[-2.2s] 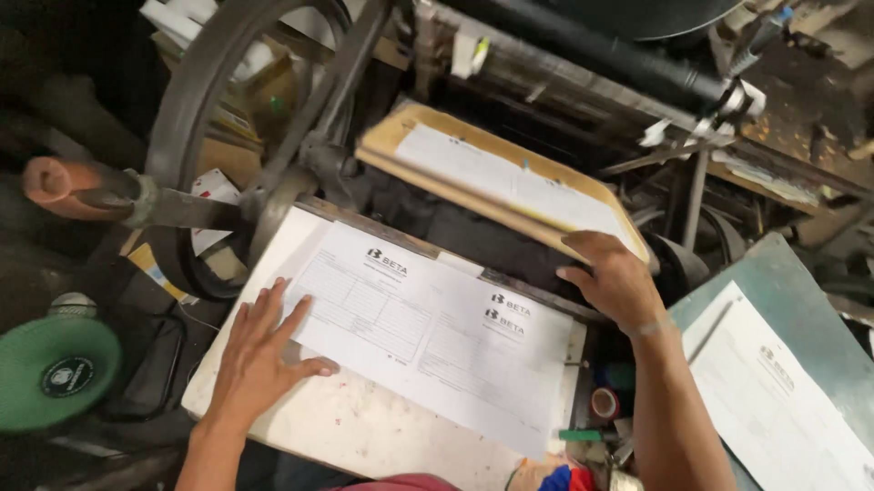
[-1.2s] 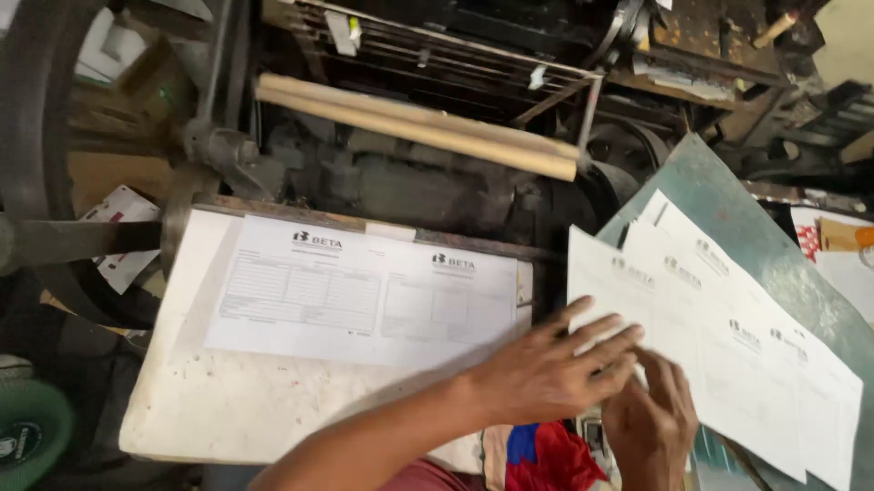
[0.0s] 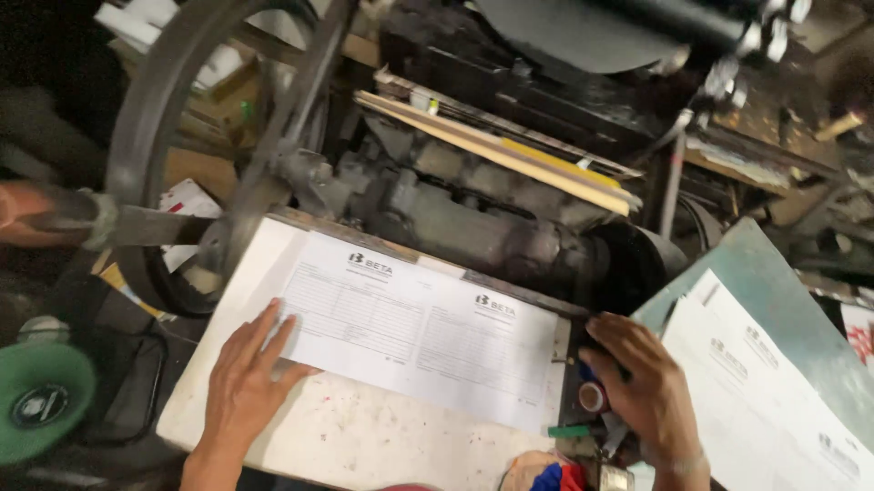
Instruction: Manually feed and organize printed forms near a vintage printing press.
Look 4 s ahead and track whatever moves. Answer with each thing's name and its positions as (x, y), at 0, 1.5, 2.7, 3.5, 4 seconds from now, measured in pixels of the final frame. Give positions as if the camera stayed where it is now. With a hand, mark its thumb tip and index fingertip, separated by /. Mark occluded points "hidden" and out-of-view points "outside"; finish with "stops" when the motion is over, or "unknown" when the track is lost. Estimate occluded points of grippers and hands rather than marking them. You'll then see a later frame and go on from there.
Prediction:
white printed BETA form: (421, 331) (410, 370) hidden hidden hidden
white printed BETA form: hidden (435, 301) (435, 346) (435, 346) hidden
white printed BETA form: (758, 416) (493, 215) hidden (436, 296) (427, 331)
white printed BETA form: hidden (760, 408) (765, 422) (492, 211) hidden
left hand: (318, 381)/(294, 323) (310, 310)/(337, 282) (589, 403)/(624, 359) (300, 303)/(330, 279) (328, 376)/(304, 319)
right hand: (584, 355)/(596, 324) (583, 263)/(580, 257) (692, 418)/(690, 409) (590, 263)/(591, 258) (598, 332)/(602, 310)

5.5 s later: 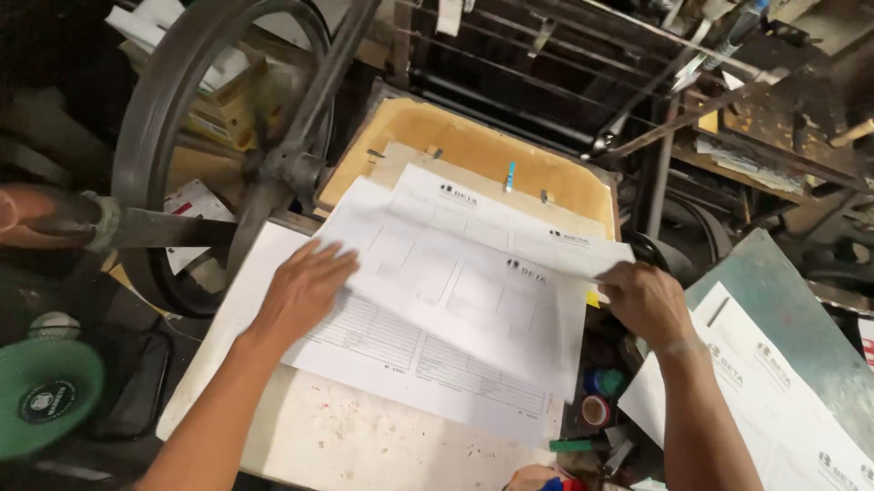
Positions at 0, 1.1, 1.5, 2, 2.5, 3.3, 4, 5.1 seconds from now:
white printed BETA form: (457, 286) (436, 339) (436, 339) (436, 339) hidden hidden hidden hidden
white printed BETA form: (508, 225) (517, 206) (521, 199) (446, 285) (415, 334) (424, 342) (424, 342) hidden
white printed BETA form: (758, 423) (796, 465) (699, 386) (507, 216) hidden hidden (437, 295) (459, 314)
white printed BETA form: hidden hidden hidden hidden (747, 426) (705, 407) (492, 215) hidden
left hand: (326, 282)/(356, 262) (562, 415)/(589, 356) (583, 334)/(576, 338) (322, 290)/(353, 269) (317, 383)/(297, 316) (580, 382)/(582, 380) (315, 301)/(341, 279) (416, 321)/(404, 270)
right hand: (606, 286)/(601, 279) (684, 455)/(703, 438) outside (607, 278)/(601, 272) (560, 324)/(565, 292) (645, 446)/(639, 418) (578, 261)/(577, 257) (711, 412)/(718, 401)

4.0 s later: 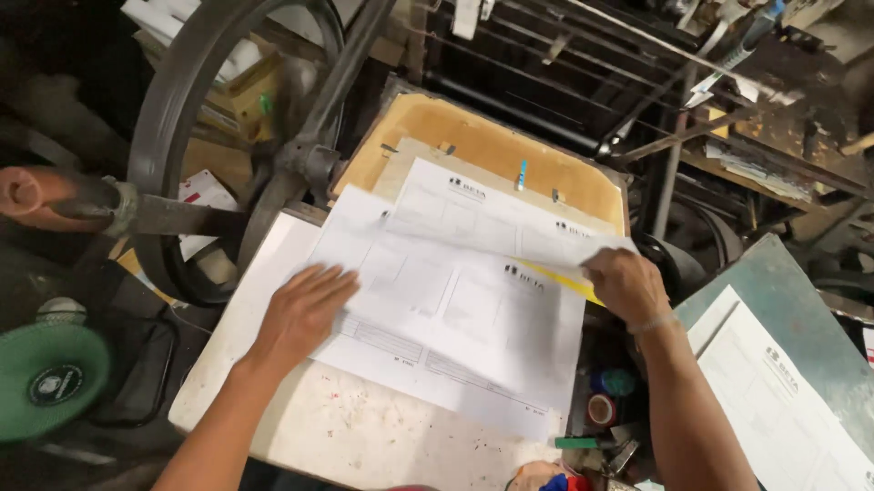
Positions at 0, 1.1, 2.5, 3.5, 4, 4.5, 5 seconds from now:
white printed BETA form: (448, 300) (472, 320) hidden hidden hidden hidden hidden
white printed BETA form: (505, 222) hidden (438, 332) (428, 335) (428, 335) hidden hidden
white printed BETA form: (792, 416) (789, 432) hidden (517, 198) (468, 280) (428, 332) (425, 328)
white printed BETA form: hidden hidden (790, 420) (662, 368) (531, 227) (526, 188) (526, 188)
white printed BETA form: hidden hidden hidden hidden (794, 420) (794, 420) (826, 478)
left hand: (327, 303)/(354, 281) (428, 325)/(419, 274) (336, 377)/(317, 315) (544, 329)/(556, 329) (349, 269)/(375, 251) (327, 376)/(300, 304) (360, 364)/(333, 293)
right hand: (588, 271)/(587, 267) (721, 427)/(727, 416) (602, 305)/(612, 272) (668, 465)/(671, 451) (616, 297)/(612, 290) (586, 308)/(591, 284) (732, 460)/(742, 438)

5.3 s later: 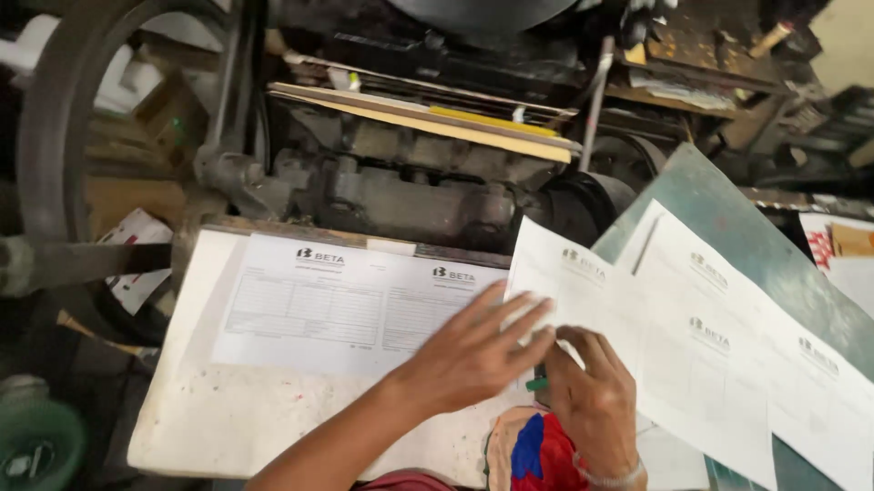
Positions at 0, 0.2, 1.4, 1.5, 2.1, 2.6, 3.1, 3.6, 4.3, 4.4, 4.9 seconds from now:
white printed BETA form: (408, 149) (408, 149) (364, 317) (373, 314) (331, 312) (331, 312) hidden hidden hidden hidden hidden
white printed BETA form: (642, 341) (586, 303) hidden hidden hidden (384, 203) (364, 315) (361, 314) (361, 314) (361, 314) hidden
white printed BETA form: hidden hidden (741, 337) (745, 338) (617, 325) (469, 187) (396, 169) (392, 170) (386, 170) (386, 170) (363, 302)
white printed BETA form: hidden hidden hidden hidden hidden hidden (707, 309) (731, 327) (678, 324) (613, 287) (418, 186)
left hand: (513, 349)/(528, 323) (453, 294)/(458, 288) (276, 388)/(236, 337) (274, 375)/(237, 329) (520, 339)/(529, 330) (317, 219)/(332, 198) (271, 374)/(253, 320) (297, 378)/(245, 319) (551, 323)/(549, 327) (467, 275)/(461, 272) (236, 338)/(260, 308)
right hand: (567, 350)/(558, 333) (619, 384)/(612, 367) (596, 313)/(641, 278) (615, 346)/(669, 314) (559, 364)/(547, 343) (574, 259)/(572, 252) (493, 222)/(487, 193) (670, 363)/(687, 337) (684, 395)/(685, 378) (701, 397)/(693, 378) (534, 219)/(530, 215)

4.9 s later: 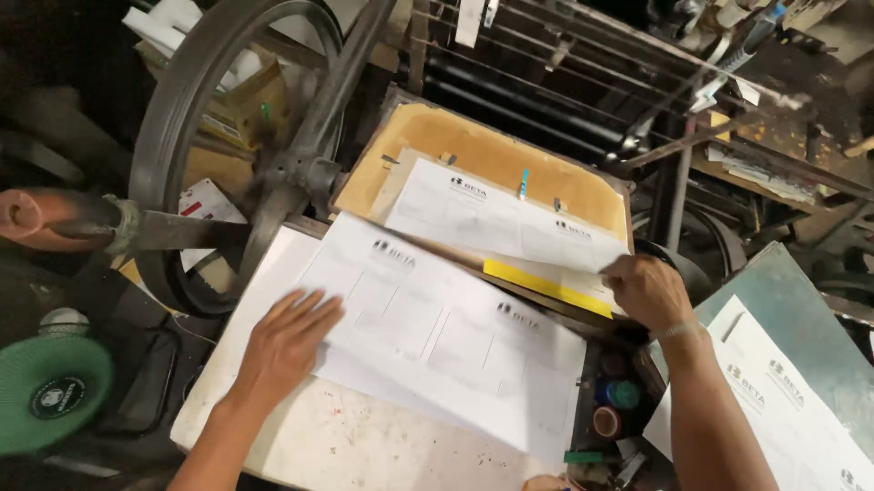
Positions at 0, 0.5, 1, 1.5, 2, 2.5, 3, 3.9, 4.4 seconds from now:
white printed BETA form: (505, 225) (500, 224) (495, 222) (490, 220) (443, 333) (430, 347) (453, 337) (453, 337) hidden
white printed BETA form: hidden (797, 448) (824, 473) (662, 360) (507, 228) hidden hidden (456, 319) (431, 351)
white printed BETA form: hidden hidden hidden hidden hidden (763, 421) (745, 431) (528, 232) (526, 221)
left hand: (309, 332)/(339, 309) (327, 387)/(305, 328) (573, 421)/(594, 361) (529, 310)/(543, 302) (322, 341)/(348, 317) (331, 416)/(287, 330) (565, 405)/(596, 375) (341, 314)/(369, 294) (336, 397)/(309, 333)
right hand: (609, 279)/(606, 274) (607, 389)/(627, 352) (710, 466)/(739, 448) outside/(749, 485) (609, 282)/(604, 276) (628, 407)/(637, 376) (662, 432)/(658, 417) (627, 286)/(621, 281) (597, 301)/(610, 268)

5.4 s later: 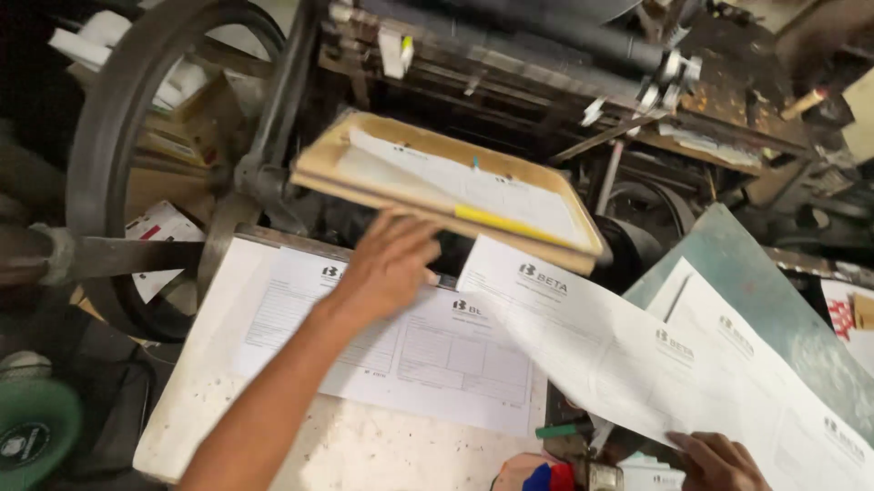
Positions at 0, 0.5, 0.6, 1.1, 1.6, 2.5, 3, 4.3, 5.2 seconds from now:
white printed BETA form: (464, 184) (416, 266) (401, 299) (392, 334) (395, 349) (395, 349) hidden hidden hidden
white printed BETA form: (608, 348) (478, 218) (454, 209) hidden hidden (408, 272) (395, 339) (398, 339) hidden
white printed BETA form: hidden hidden hidden (736, 388) (757, 419) (479, 232) (452, 187) (392, 189) (387, 331)
white printed BETA form: hidden hidden hidden hidden hidden (733, 380) (733, 380) (548, 271) hidden
left hand: (434, 278)/(431, 256) (288, 276)/(311, 256) (257, 317)/(283, 296) (290, 392)/(261, 334) (385, 343)/(368, 285) (287, 295)/(311, 274) (298, 398)/(271, 324) (366, 244)/(361, 207) (292, 393)/(264, 327)
right hand: (677, 450)/(667, 429) (564, 273)/(558, 268) (545, 255)/(541, 250) (564, 322)/(578, 291) (654, 411)/(658, 389) (576, 282)/(568, 273) (533, 279)/(534, 242) (637, 359)/(625, 349) (602, 341)/(629, 308)

